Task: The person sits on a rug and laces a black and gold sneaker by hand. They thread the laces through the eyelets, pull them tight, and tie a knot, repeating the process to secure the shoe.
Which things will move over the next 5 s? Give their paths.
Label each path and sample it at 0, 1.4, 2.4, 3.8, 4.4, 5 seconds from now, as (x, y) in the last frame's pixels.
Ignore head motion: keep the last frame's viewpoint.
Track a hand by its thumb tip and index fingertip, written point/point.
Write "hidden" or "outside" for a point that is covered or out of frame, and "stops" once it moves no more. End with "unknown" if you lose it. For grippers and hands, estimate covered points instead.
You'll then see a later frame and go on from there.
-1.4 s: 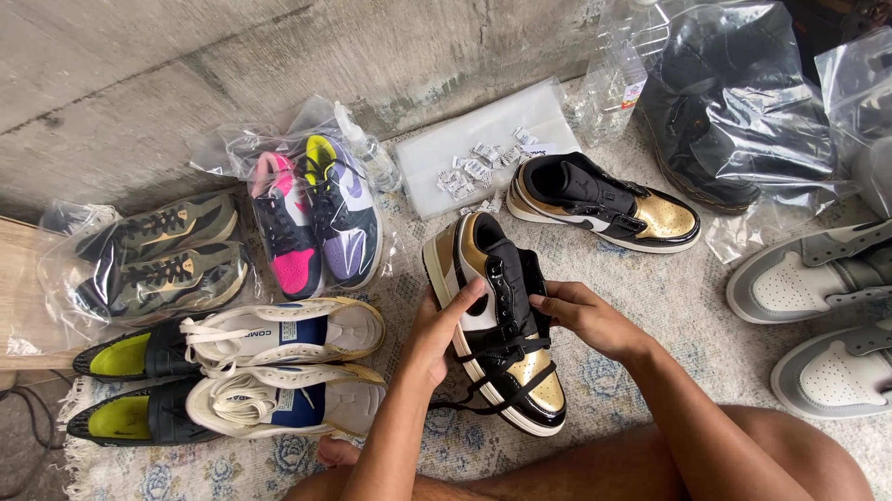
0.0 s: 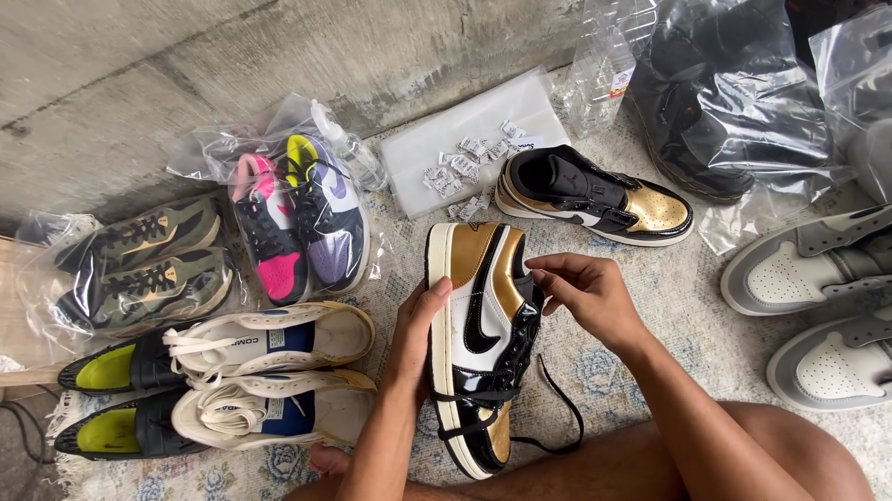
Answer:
black and gold sneaker: (478, 342) (456, 341) (518, 291) (514, 307) (516, 302) (494, 313)
black shoelace: (509, 397) (480, 387) (482, 424) (498, 425) (493, 423) (488, 430)
left hand: (443, 290)/(448, 274) (468, 309)/(414, 234) (481, 309)/(483, 283) (473, 327)/(484, 316) (476, 309)/(475, 294) (493, 331)/(421, 258)
right hand: (540, 278)/(532, 266) (510, 351)/(506, 314) (504, 324)/(561, 243) (516, 338)/(534, 255) (520, 328)/(526, 260) (528, 333)/(509, 320)

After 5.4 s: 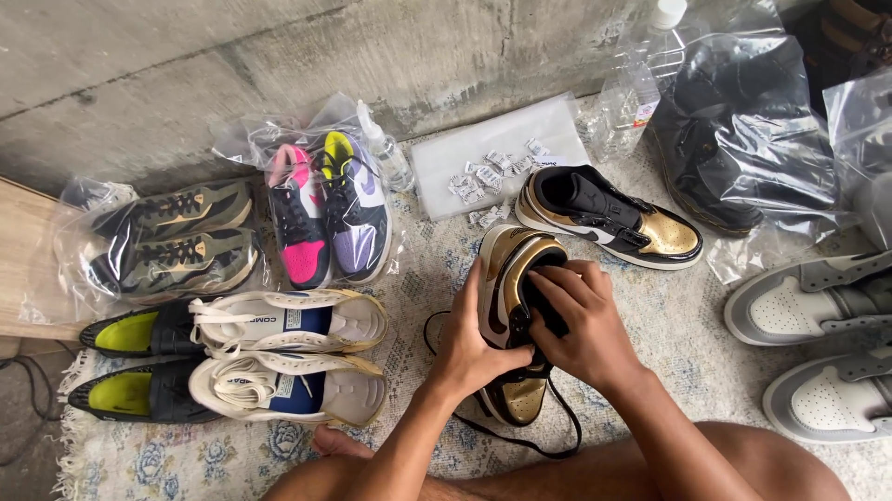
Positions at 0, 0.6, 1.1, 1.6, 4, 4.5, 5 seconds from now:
black and gold sneaker: (513, 323) (515, 330) (513, 342) (511, 341) (524, 352) (527, 341) (522, 340)
black shoelace: (527, 431) (530, 438) (533, 440) (560, 405) hidden hidden hidden
left hand: (529, 349)/(479, 255) (508, 347)/(486, 261) (519, 340)/(494, 252) (512, 327)/(509, 314) (496, 378)/(508, 361) (518, 369)/(518, 356) (531, 375)/(520, 371)
right hand: (535, 309)/(527, 275) (546, 315)/(533, 308) (526, 310)/(517, 294) (561, 396)/(587, 400) unknown

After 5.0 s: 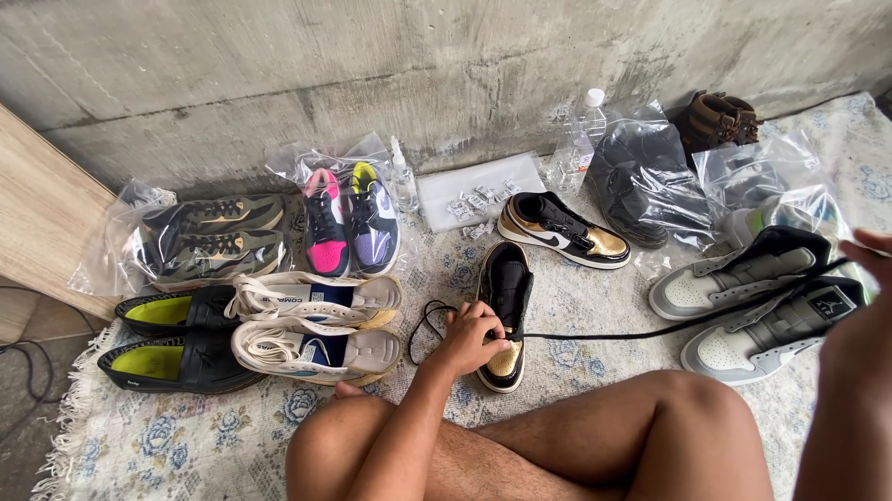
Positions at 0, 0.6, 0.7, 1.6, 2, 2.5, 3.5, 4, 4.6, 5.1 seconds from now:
black shoelace: hidden (549, 370) (489, 337) (533, 313) (534, 320) (494, 331) (494, 362) (512, 348) (510, 359) (512, 360)
left hand: (507, 345)/(499, 343) (482, 339)/(476, 354) (457, 321)/(452, 345) (509, 323)/(506, 320) (494, 325)/(497, 335) (416, 339)/(413, 363) (455, 367)/(435, 381) (506, 329)/(513, 327) (508, 340)/(512, 335) (508, 340)/(513, 336)

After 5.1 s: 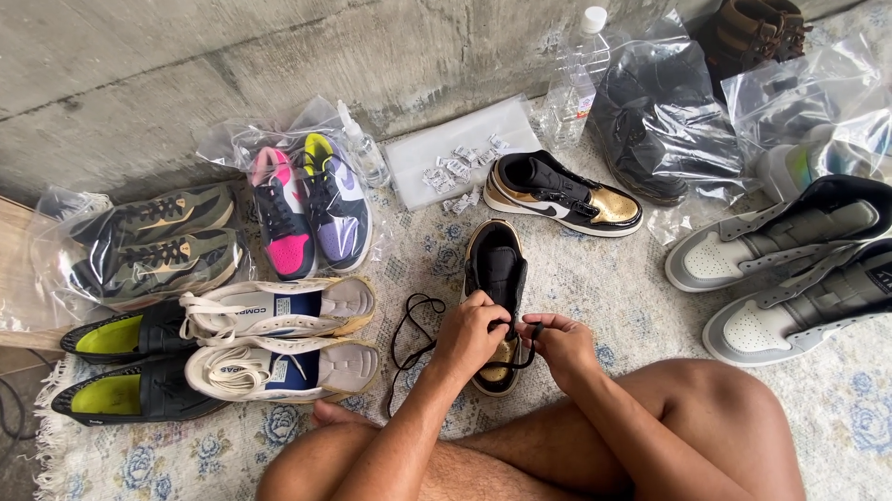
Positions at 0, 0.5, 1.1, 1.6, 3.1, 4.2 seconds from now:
black shoelace: (507, 351) (511, 350) (507, 352) (501, 348) (432, 333) (456, 346)
left hand: (501, 329)/(506, 324) (502, 321)/(502, 324) (499, 319)/(498, 325) (493, 321)/(491, 326) (330, 313)/(331, 309) (462, 338)/(460, 343)
right hand: (522, 326)/(527, 317) (524, 325)/(526, 321) (519, 320)/(520, 317) (517, 333)/(524, 312) (508, 337)/(500, 325) (529, 407)/(527, 398)

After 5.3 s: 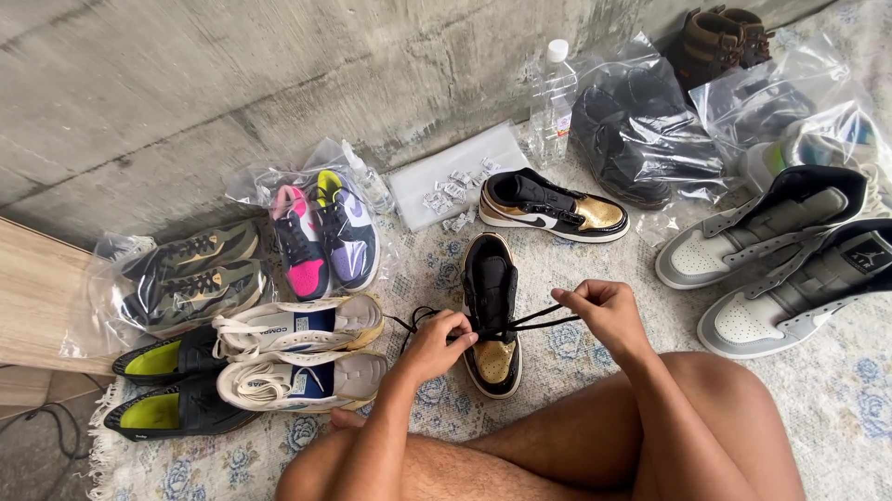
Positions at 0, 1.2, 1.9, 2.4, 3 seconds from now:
black shoelace: (502, 327) (484, 338) stops
left hand: (470, 340)/(464, 341) (430, 335)/(426, 336) (462, 324)/(466, 324) (473, 334)/(476, 339) (479, 343)/(478, 343)
right hand: (559, 298)/(572, 318) (534, 300)/(543, 329) (522, 319)/(525, 333) (515, 336)/(515, 345) (512, 336)/(510, 341)

